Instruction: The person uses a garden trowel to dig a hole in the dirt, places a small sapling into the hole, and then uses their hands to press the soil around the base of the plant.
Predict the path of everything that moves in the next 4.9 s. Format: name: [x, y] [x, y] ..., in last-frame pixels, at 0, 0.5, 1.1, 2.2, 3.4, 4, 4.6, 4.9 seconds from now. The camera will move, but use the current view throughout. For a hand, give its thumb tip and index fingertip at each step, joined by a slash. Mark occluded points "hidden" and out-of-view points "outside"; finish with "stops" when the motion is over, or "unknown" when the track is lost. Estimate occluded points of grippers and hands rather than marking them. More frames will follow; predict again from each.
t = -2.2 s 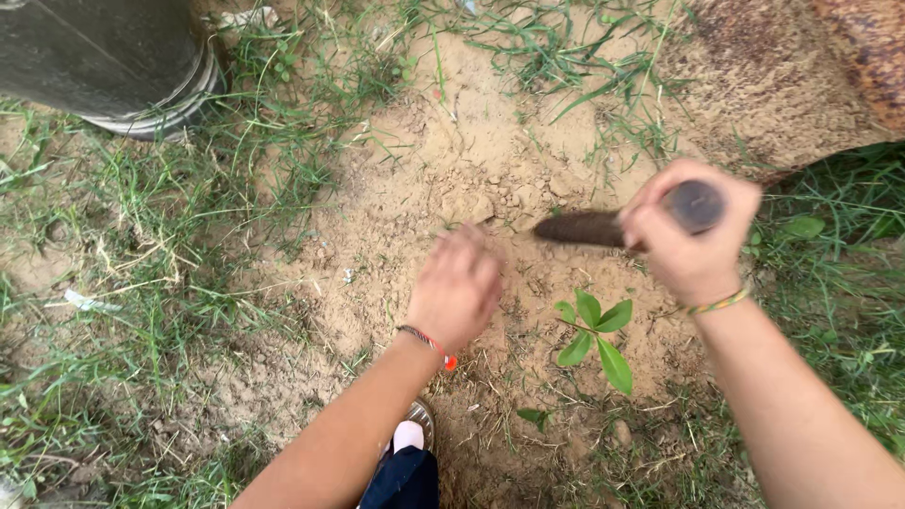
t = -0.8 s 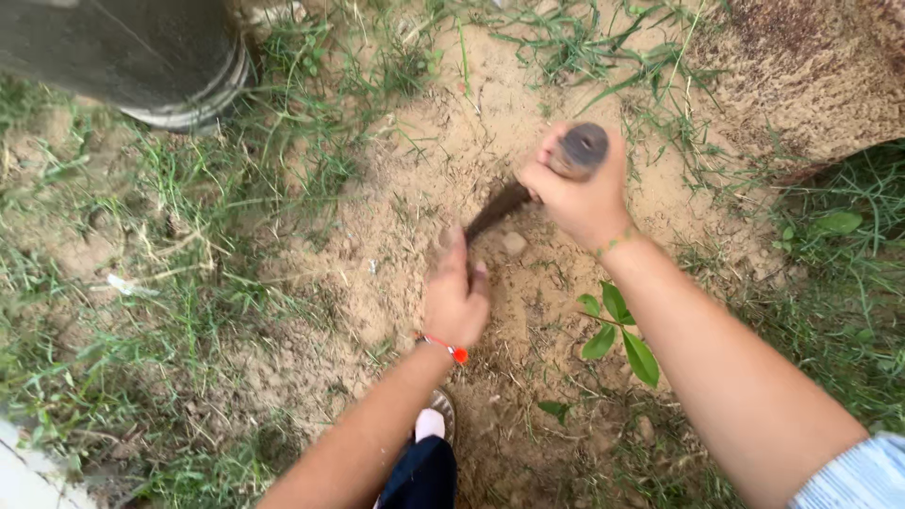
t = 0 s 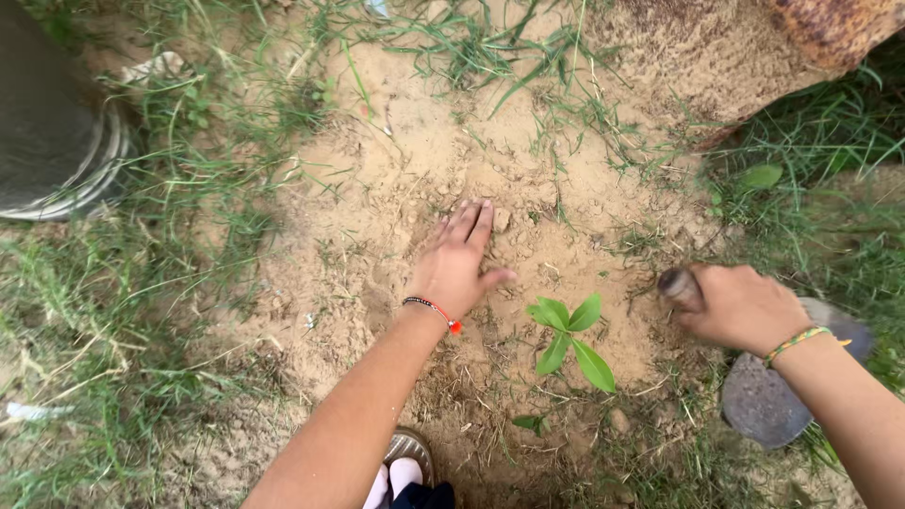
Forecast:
rusty garden trowel with wooden handle: [756, 353] [774, 362] stops
left hand: [511, 275]/[485, 204] [511, 277]/[498, 195] [484, 254]/[509, 202] [527, 273]/[536, 206] [515, 284]/[498, 216] [566, 210]/[557, 215] [578, 175]/[584, 165] [580, 201]/[583, 212]
right hand: [676, 320]/[690, 293] [511, 273]/[514, 164] [538, 237]/[538, 207] [533, 289]/[545, 221] [586, 245]/[595, 220] [556, 278]/[530, 272] [559, 287]/[532, 282] [571, 272]/[544, 264]

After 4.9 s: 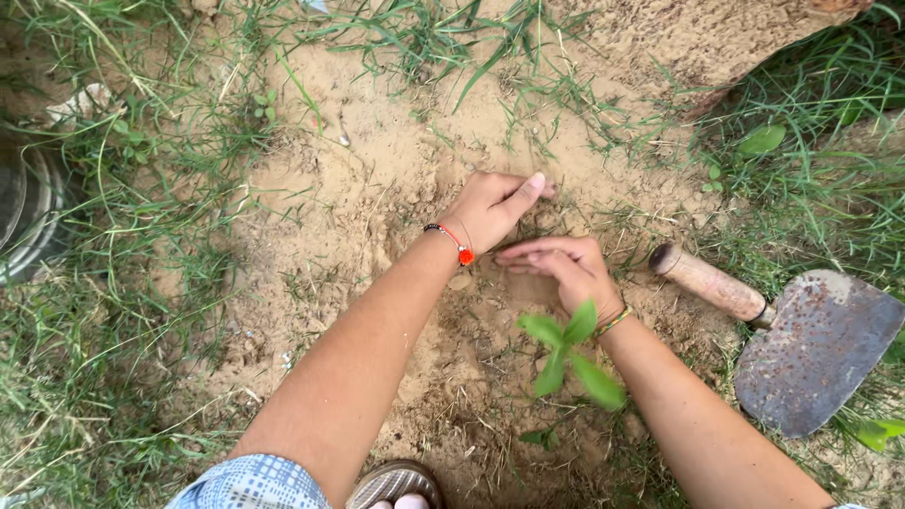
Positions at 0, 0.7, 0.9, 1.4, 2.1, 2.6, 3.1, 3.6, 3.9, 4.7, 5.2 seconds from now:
left hand: [538, 182]/[546, 192] [418, 247]/[429, 226] [418, 257]/[426, 231] [366, 317]/[356, 277] [388, 350]/[357, 318] [412, 362]/[383, 326] [416, 305]/[406, 267] [404, 287]/[394, 255] [415, 295]/[411, 262] [384, 408]/[370, 354] [457, 390]/[452, 362]
right hand: [539, 258]/[511, 253] [461, 264]/[455, 291] [477, 249]/[469, 278] [493, 230]/[473, 248] [438, 354]/[446, 307] [452, 358]/[446, 313] [447, 327]/[463, 275] [444, 326]/[456, 276] [441, 330]/[435, 281] [484, 419]/[458, 393] outside/[414, 507]

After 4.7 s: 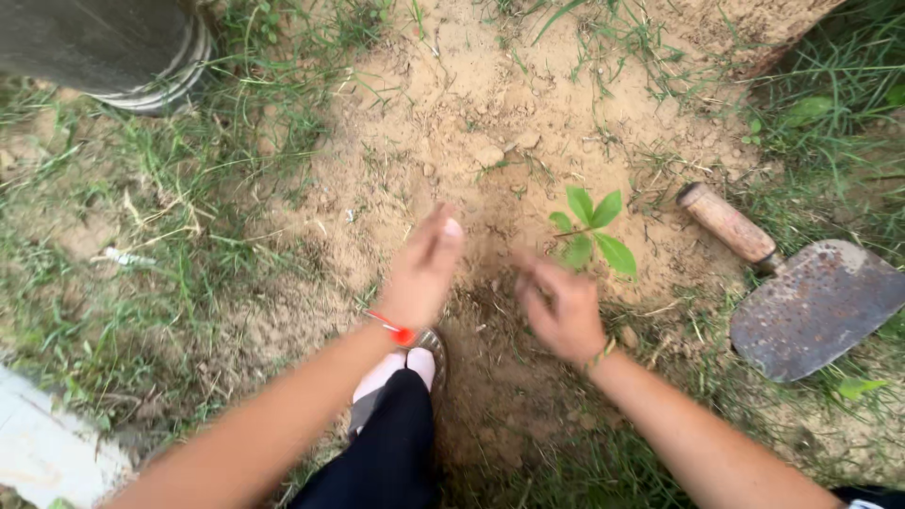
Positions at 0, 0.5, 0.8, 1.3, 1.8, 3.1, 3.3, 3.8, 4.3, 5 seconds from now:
left hand: [457, 230]/[451, 200] [524, 211]/[521, 202] [440, 295]/[416, 270] [471, 298]/[437, 278] [516, 305]/[481, 283] [434, 251]/[440, 245] [443, 250]/[450, 249] [462, 252]/[441, 237] [483, 255]/[453, 233] [456, 277]/[445, 262]
right hand: [526, 288]/[510, 258] [486, 365]/[451, 342] [527, 336]/[499, 320] [537, 293]/[522, 251] [532, 304]/[517, 278] [577, 378]/[547, 367] [563, 404]/[540, 397] [558, 371]/[557, 332] [607, 280]/[623, 238] [576, 323]/[574, 285]

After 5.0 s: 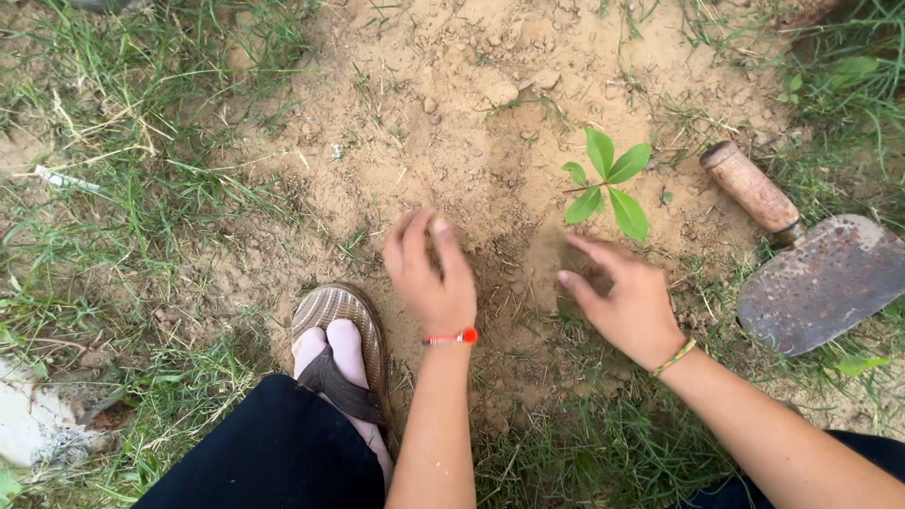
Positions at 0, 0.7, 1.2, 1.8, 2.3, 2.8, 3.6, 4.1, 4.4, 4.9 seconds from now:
left hand: [440, 227]/[427, 208] [476, 278]/[450, 249] [451, 259]/[416, 231] [333, 200]/[313, 173] [318, 199]/[314, 182] [380, 238]/[372, 215] [430, 183]/[402, 150] [450, 203]/[432, 168] [437, 189]/[415, 150] [456, 142]/[437, 109]
right hand: [566, 279]/[566, 239] [517, 282]/[507, 233] [513, 257]/[518, 209] [388, 130]/[377, 100] [375, 217]/[373, 175] [451, 304]/[431, 280] [530, 170]/[517, 114] [496, 249]/[464, 210] [530, 174]/[530, 120] [506, 149]/[505, 86]

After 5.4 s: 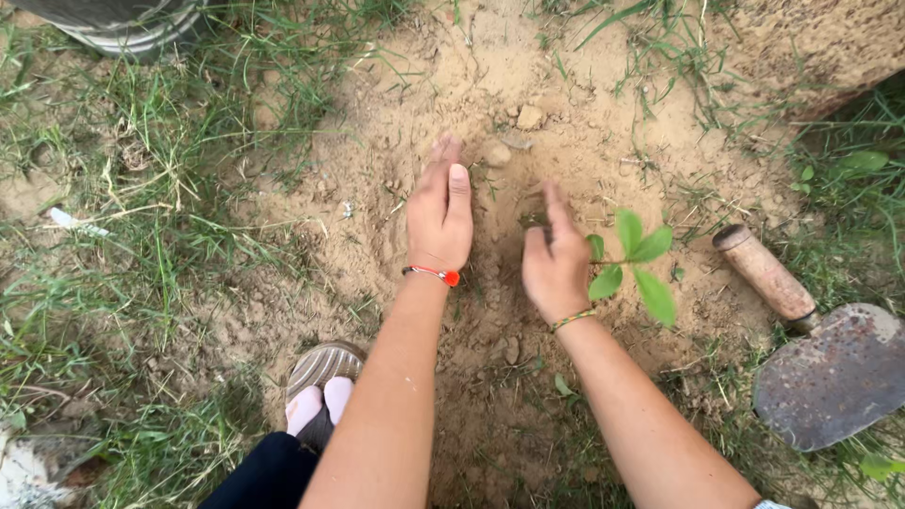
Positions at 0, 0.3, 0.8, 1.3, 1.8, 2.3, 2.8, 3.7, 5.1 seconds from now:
left hand: [458, 169]/[454, 141] [483, 171]/[487, 153] [468, 229]/[461, 194] [470, 234]/[459, 199] [612, 71]/[592, 65] [586, 78]/[580, 82] [579, 90]/[587, 92] [568, 63]/[575, 76] [587, 155]/[576, 87]
right hand: [535, 232]/[546, 181] [515, 245]/[509, 198] [511, 273]/[503, 214] [511, 293]/[489, 241] [740, 352]/[707, 337] [660, 210]/[632, 198] [621, 166]/[598, 169] [642, 101]/[614, 87] [597, 172]/[597, 99]

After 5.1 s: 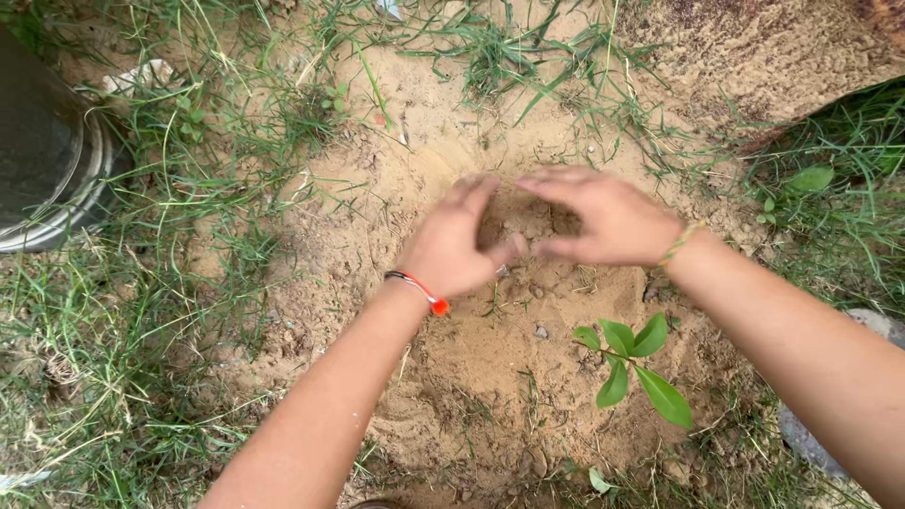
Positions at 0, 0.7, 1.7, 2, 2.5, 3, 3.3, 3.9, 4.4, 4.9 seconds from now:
rusty garden trowel with wooden handle: [834, 382] [834, 382] [834, 382] [834, 382] [835, 350] outside [903, 231] outside outside outside
left hand: [520, 241]/[491, 173] [509, 294]/[477, 199] [470, 188]/[461, 129] [565, 242]/[570, 200] [661, 272]/[642, 287] [633, 271]/[614, 322] [632, 283]/[613, 327] [622, 284]/[600, 324] [643, 305]/[609, 324] [741, 350]/[762, 308]
right hand: [535, 253]/[515, 181] [508, 270]/[500, 250] [636, 145]/[636, 128] [640, 234]/[639, 188] [763, 340]/[784, 311] [891, 164]/outside [848, 178]/[874, 179] [895, 322]/outside outside outside

